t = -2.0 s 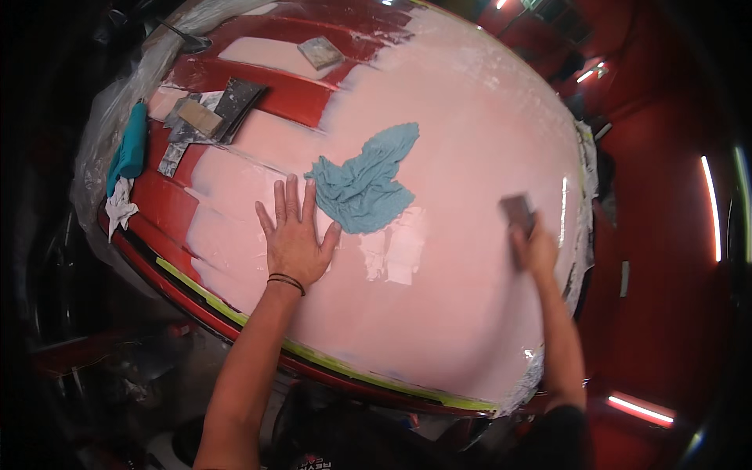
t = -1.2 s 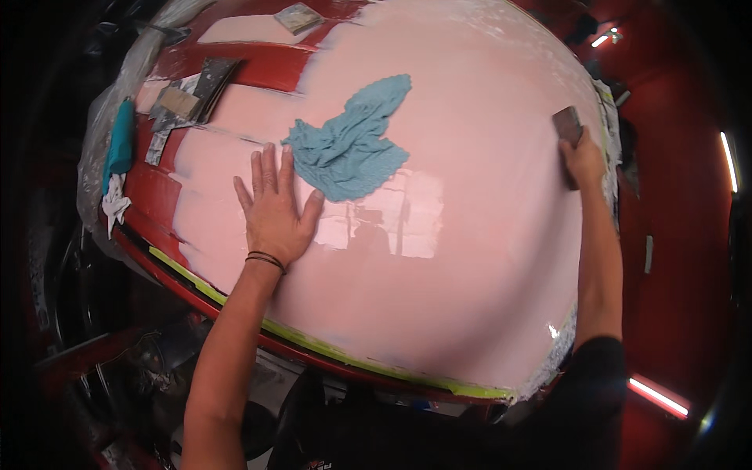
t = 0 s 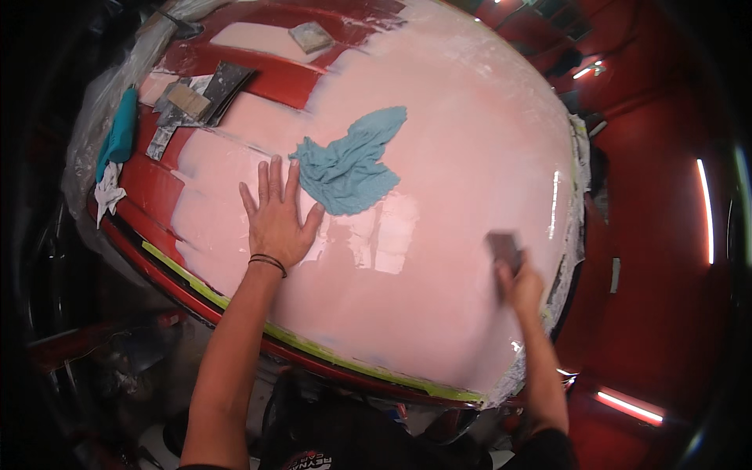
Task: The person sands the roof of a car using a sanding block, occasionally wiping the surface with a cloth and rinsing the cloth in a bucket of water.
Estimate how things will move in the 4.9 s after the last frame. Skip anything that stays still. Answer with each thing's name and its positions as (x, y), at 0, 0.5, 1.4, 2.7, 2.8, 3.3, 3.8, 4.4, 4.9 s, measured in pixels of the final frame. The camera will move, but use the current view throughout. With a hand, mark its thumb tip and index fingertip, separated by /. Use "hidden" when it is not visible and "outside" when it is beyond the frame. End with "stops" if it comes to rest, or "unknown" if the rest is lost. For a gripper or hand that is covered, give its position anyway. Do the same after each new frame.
wooden sanding block: (505, 258) (500, 271) (506, 295) (436, 316) (438, 316) (440, 314) (439, 347) (451, 347) (487, 333)
left hand: (317, 206)/(291, 162) (308, 203)/(285, 161) (312, 204)/(289, 161) (420, 332)/(420, 310) (422, 329)/(423, 306) (431, 326)/(429, 310) (433, 354)/(434, 340) (446, 354)/(445, 337) (487, 345)/(473, 327)
right hand: (500, 265)/(524, 247) (496, 280)/(517, 266) (499, 304)/(522, 290) (468, 361)/(490, 354) (482, 354)/(504, 350) (479, 360)/(500, 357) (479, 361)/(500, 358) (482, 371)/(498, 365) (471, 379)/(489, 376)

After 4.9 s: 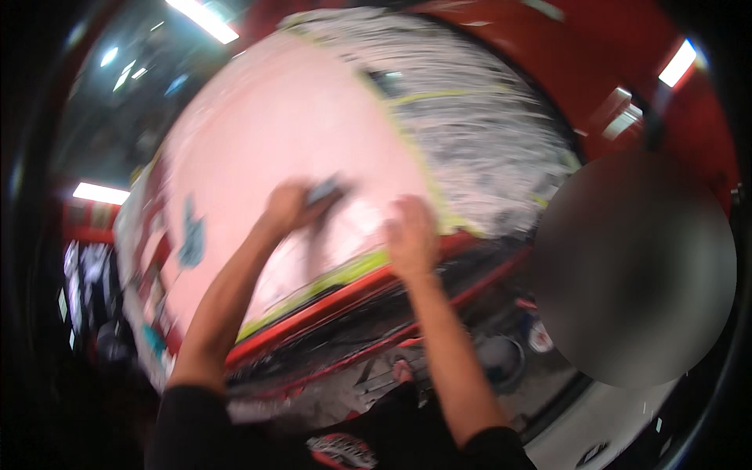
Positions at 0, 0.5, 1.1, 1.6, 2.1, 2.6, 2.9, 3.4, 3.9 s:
wooden sanding block: (321, 194) (294, 130) (303, 116) (298, 141) (288, 249) (270, 148) (278, 179) stops
left hand: (334, 197)/(310, 207) (296, 139)/(279, 140) (312, 134)/(292, 143) (301, 161)/(286, 160) (286, 255)/(279, 252) (274, 150)/(262, 149) (275, 189)/(267, 184) stops
right hand: (390, 226)/(398, 202) (357, 228)/(364, 206) (369, 230)/(375, 206) (377, 230)/(382, 207) (374, 229)/(379, 205) (375, 231)/(383, 209) (366, 229)/(375, 207) stops

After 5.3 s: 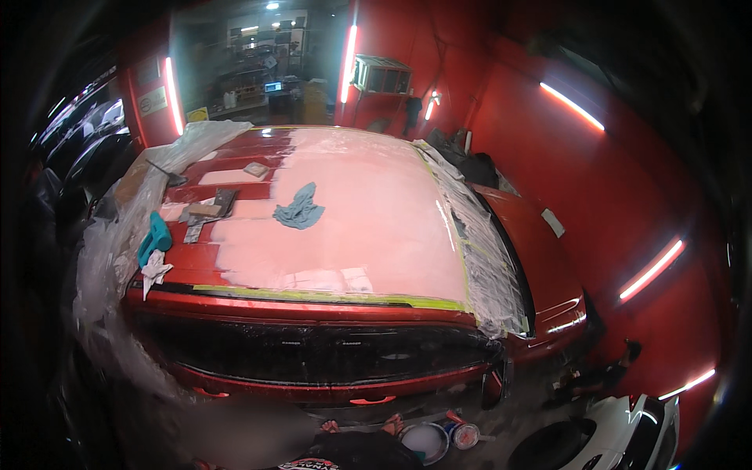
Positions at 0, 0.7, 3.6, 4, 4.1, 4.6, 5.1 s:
wooden sanding block: hidden (275, 423) (267, 435) (287, 407) (293, 392) (344, 363) (344, 366)
left hand: (266, 449)/(259, 452) (280, 432)/(270, 432) (272, 446)/(266, 440) (264, 389)/(286, 389) (267, 375)/(292, 372) (338, 354)/(323, 332) (314, 339)/(309, 330)
right hand: (429, 457)/(426, 462) outside unknown

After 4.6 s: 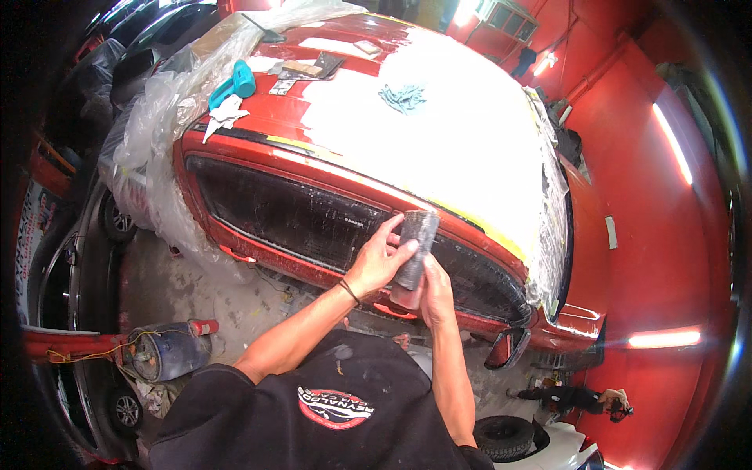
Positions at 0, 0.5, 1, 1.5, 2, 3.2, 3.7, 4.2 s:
wooden sanding block: (414, 258) (417, 261) (387, 246) (387, 220) (371, 200) (246, 384) (250, 395) (290, 307)
dark sandpaper sheet: (415, 247) (417, 249) (362, 252) (370, 236) (360, 216) (263, 412) (271, 420) (268, 315)
left hand: (415, 247)/(402, 219) (397, 222)/(392, 211) (357, 239)/(388, 227) (378, 231)/(379, 208) (378, 215)/(374, 187) (255, 430)/(238, 414) (265, 439)/(247, 427) (244, 330)/(236, 303)
right hand: (429, 258)/(417, 247) (440, 255)/(408, 250) (407, 281)/(399, 255) (375, 249)/(398, 220) (369, 226)/(386, 204) (252, 387)/(236, 371) (257, 400)/(238, 384) (296, 318)/(281, 286)

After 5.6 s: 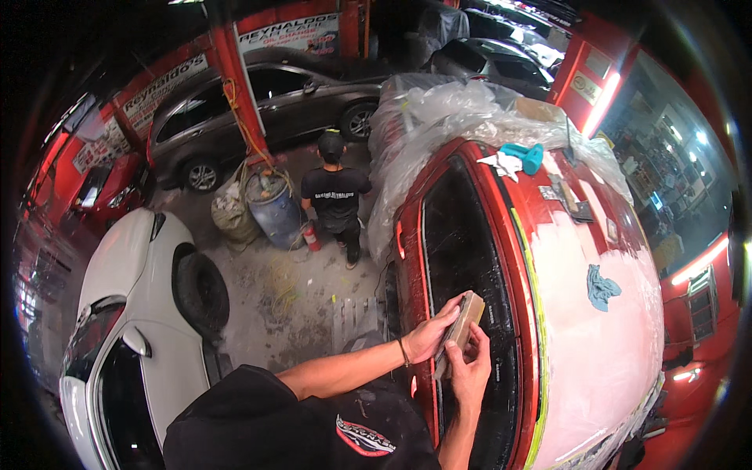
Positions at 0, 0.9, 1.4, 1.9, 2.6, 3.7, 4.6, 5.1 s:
wooden sanding block: (463, 329) (489, 264) (554, 323) (575, 405) (607, 392) (615, 369) (628, 366) (640, 380)
dark sandpaper sheet: (450, 335) (481, 262) (550, 318) hidden hidden hidden hidden hidden
left hand: (456, 308)/(470, 294) (495, 237)/(515, 241) (554, 312)/(568, 315) (559, 355)/(574, 341) (605, 337)/(614, 327) stops
right hand: (450, 344)/(471, 326) (475, 280)/(499, 268) (535, 325)/(547, 335) (566, 408)/(581, 409) (600, 394)/(610, 394) (610, 372)/(618, 372) (621, 369)/(631, 366) (634, 380)/(639, 381)

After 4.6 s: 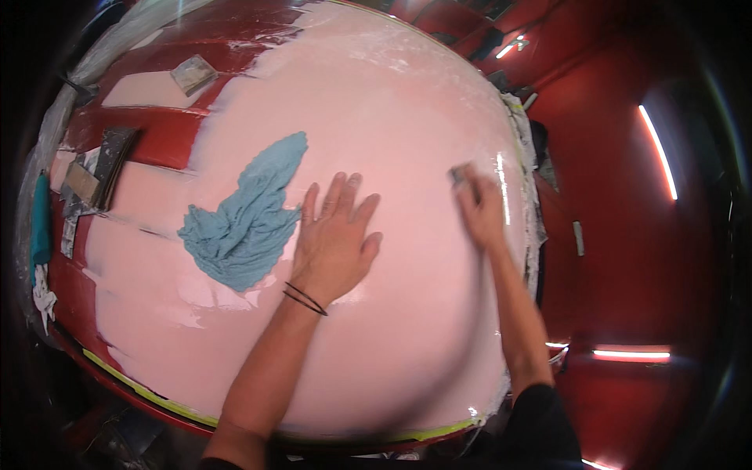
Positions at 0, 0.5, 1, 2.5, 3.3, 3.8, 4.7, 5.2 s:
wooden sanding block: (465, 181) (503, 165) (489, 207) (523, 233) (412, 232) (460, 131) (456, 299) (435, 235)
left hand: (375, 237)/(375, 200) (380, 239)/(383, 202) (369, 239)/(373, 200) (376, 236)/(379, 196) (361, 231)/(367, 198) (367, 229)/(380, 198) (359, 228)/(369, 196) (360, 229)/(366, 197)
right hand: (459, 200)/(470, 176) (494, 177)/(502, 165) (490, 223)/(498, 203) (513, 246)/(522, 234) (416, 259)/(418, 225) (457, 144)/(467, 126) (454, 309)/(465, 277) (444, 255)/(445, 225)

